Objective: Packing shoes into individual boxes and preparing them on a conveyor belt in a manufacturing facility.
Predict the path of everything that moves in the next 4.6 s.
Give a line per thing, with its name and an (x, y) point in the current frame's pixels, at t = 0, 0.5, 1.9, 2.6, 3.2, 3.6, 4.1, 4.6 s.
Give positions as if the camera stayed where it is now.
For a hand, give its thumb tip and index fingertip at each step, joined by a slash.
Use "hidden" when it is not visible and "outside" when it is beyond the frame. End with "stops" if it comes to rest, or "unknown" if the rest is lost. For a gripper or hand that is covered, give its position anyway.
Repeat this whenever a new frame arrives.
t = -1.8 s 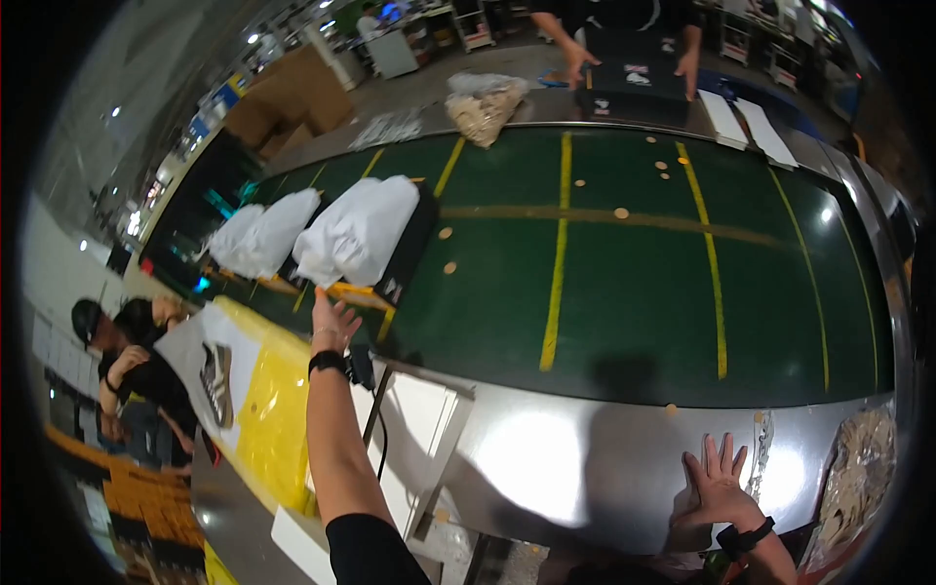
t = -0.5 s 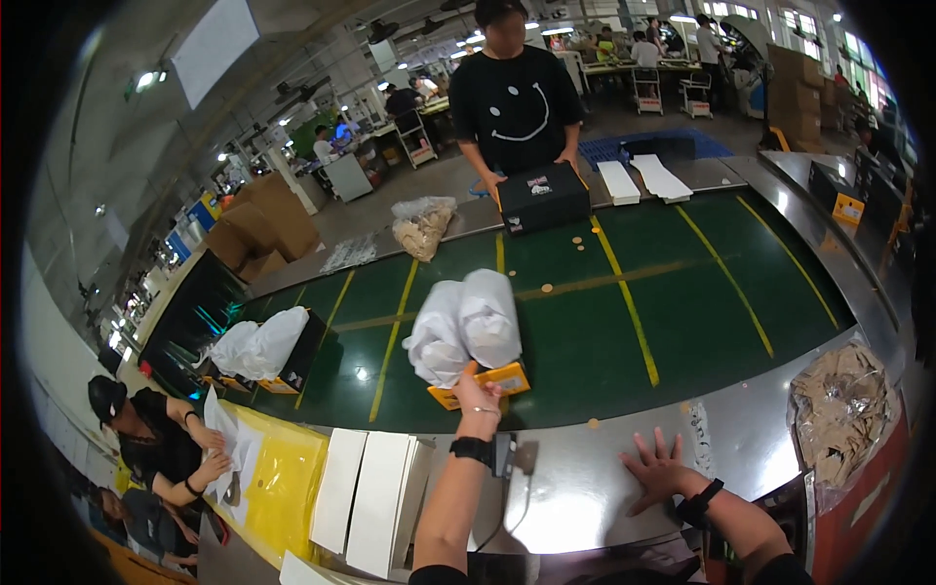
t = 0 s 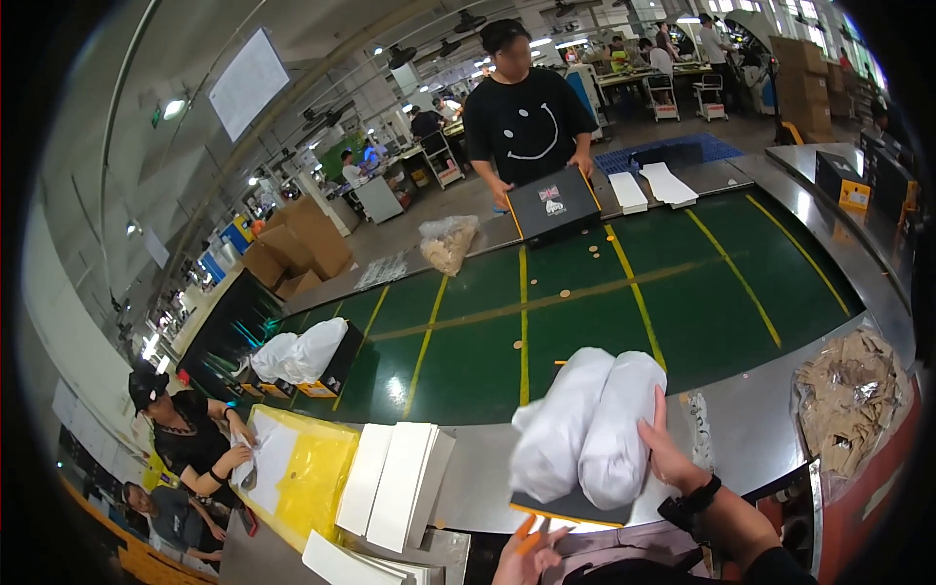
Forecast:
black and orange shoe box: (573, 490) (555, 455) (547, 451) (656, 423) (616, 376) (617, 332) (611, 427) (597, 437)
shoe wrapped in white paper: (559, 424) (605, 418) (741, 418) (741, 418) (741, 418) (741, 418) (735, 403) (727, 413)
shoe wrapped in white paper: (622, 429) (658, 416) (782, 395) stops
left hand: (536, 533)/(543, 514) (610, 436)/(581, 409) (470, 454)/(502, 442) (512, 434)/(508, 424) (505, 373)/(510, 370) (578, 474)/(597, 473) (572, 510)/(599, 515) (564, 525)/(588, 536)
right hand: (640, 422)/(657, 390) (680, 418)/(658, 404) (623, 495)/(615, 441) (790, 387)/(778, 369) (719, 420)/(724, 362) (665, 337)/(689, 258) (694, 458)/(696, 411) (728, 411)/(748, 377)

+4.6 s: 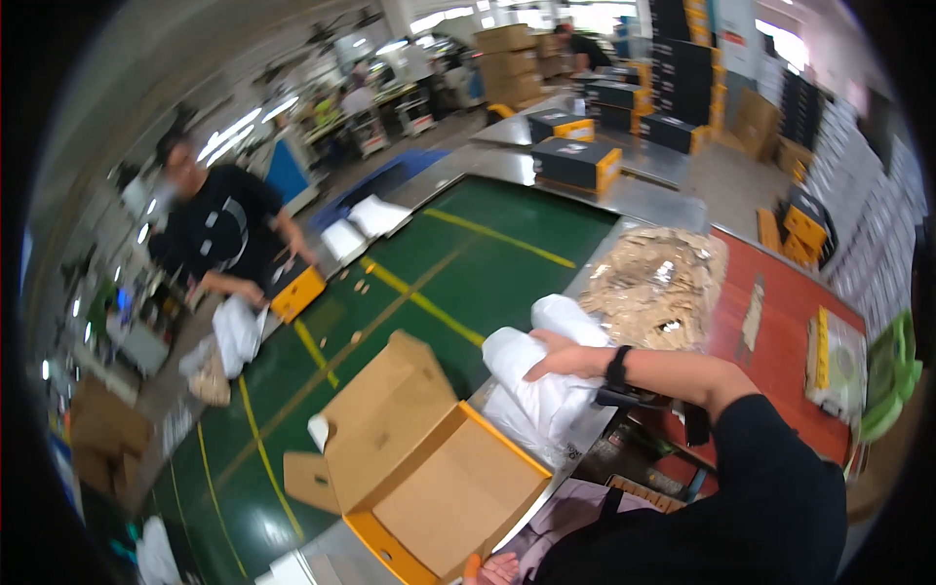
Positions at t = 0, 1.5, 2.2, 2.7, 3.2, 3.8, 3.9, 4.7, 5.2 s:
black and orange shoe box: (424, 475) (417, 475) (417, 475) (417, 475) (417, 475) (417, 475) (417, 475) (447, 437) (434, 438)
shoe wrapped in white paper: (526, 380) (466, 499) (498, 488) stops
shoe wrapped in white paper: (570, 325) (570, 325) (569, 329) (584, 324) (363, 449) (450, 458) (449, 457) (438, 466) (438, 466)
white cardboard divider: hidden outside (482, 462) (470, 464) (474, 463) stops
small brown desiccant packet: hidden hidden hidden hidden hidden hidden hidden (665, 321) (455, 451)
left hand: (469, 556)/(499, 547) outside (454, 511)/(456, 511) (469, 509)/(462, 508) (425, 498)/(317, 466) (452, 516)/(446, 458) (444, 520)/(440, 470) (438, 529)/(420, 522) (424, 530)/(406, 525)
right hand: (525, 378)/(528, 338) (532, 484)/(475, 490) (584, 370)/(555, 332) (591, 333)/(578, 294) (438, 475)/(397, 427) (503, 499)/(488, 487) (533, 438)/(517, 423) (656, 330)/(662, 321) (490, 329)/(492, 331)

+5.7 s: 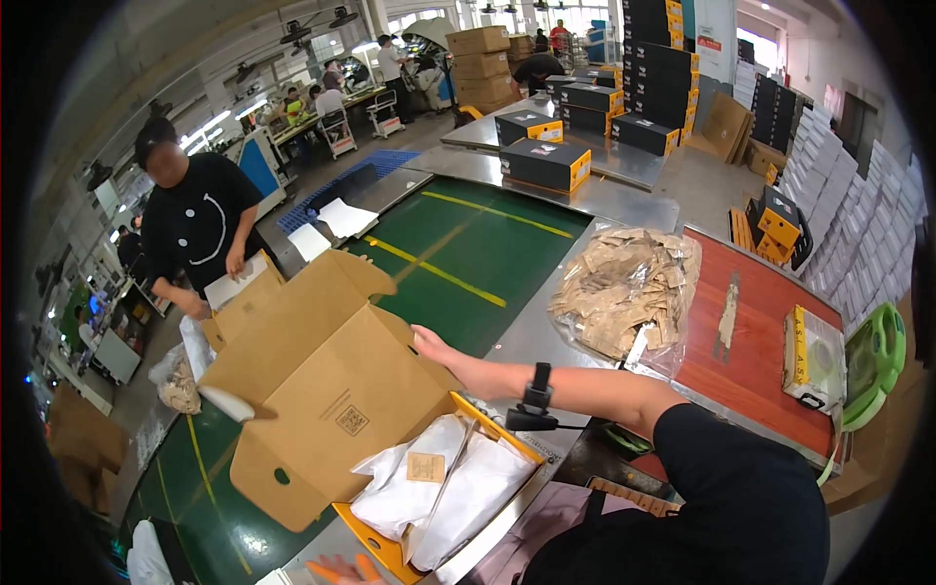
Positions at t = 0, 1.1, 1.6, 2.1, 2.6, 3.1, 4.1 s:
black and orange shoe box: (380, 431) (455, 498) (450, 492) (414, 458) (402, 455) (399, 459) (405, 465)
left hand: (365, 559)/(317, 559) (390, 571)/(365, 540) (392, 582)/(392, 569) (340, 535)/(316, 524) (315, 515)/(319, 536) (320, 540)/(324, 560) (343, 557)/(328, 545)
right hand: (418, 334)/(403, 340) (489, 488)/(456, 458) (499, 433)/(491, 420) (432, 363)/(408, 360) (429, 360)/(413, 356) (423, 363)/(410, 356) (465, 430)/(466, 423)

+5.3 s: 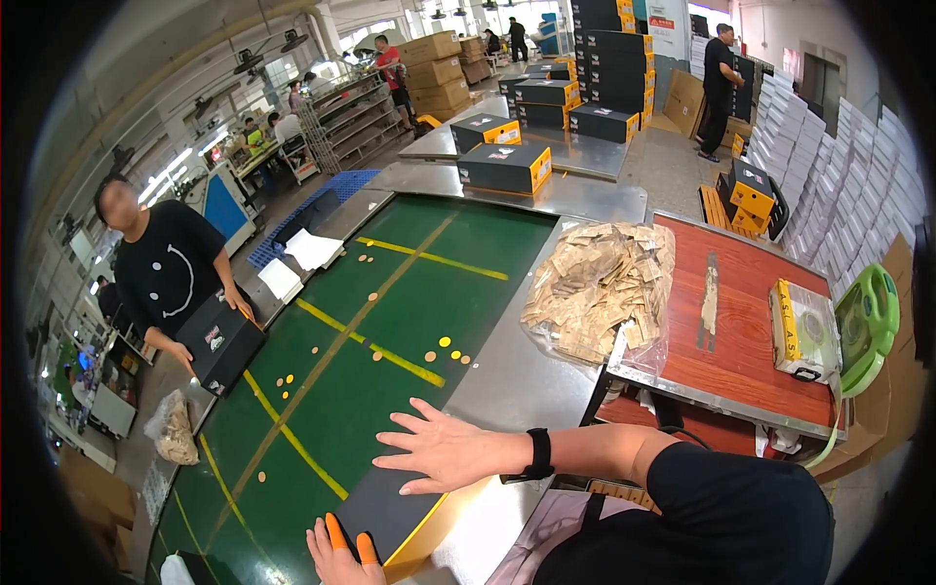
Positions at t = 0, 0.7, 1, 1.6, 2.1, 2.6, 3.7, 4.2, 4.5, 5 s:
black and orange shoe box: hidden (409, 504) (409, 504) (408, 506) (407, 510) (407, 510) (512, 152) (515, 141) stops

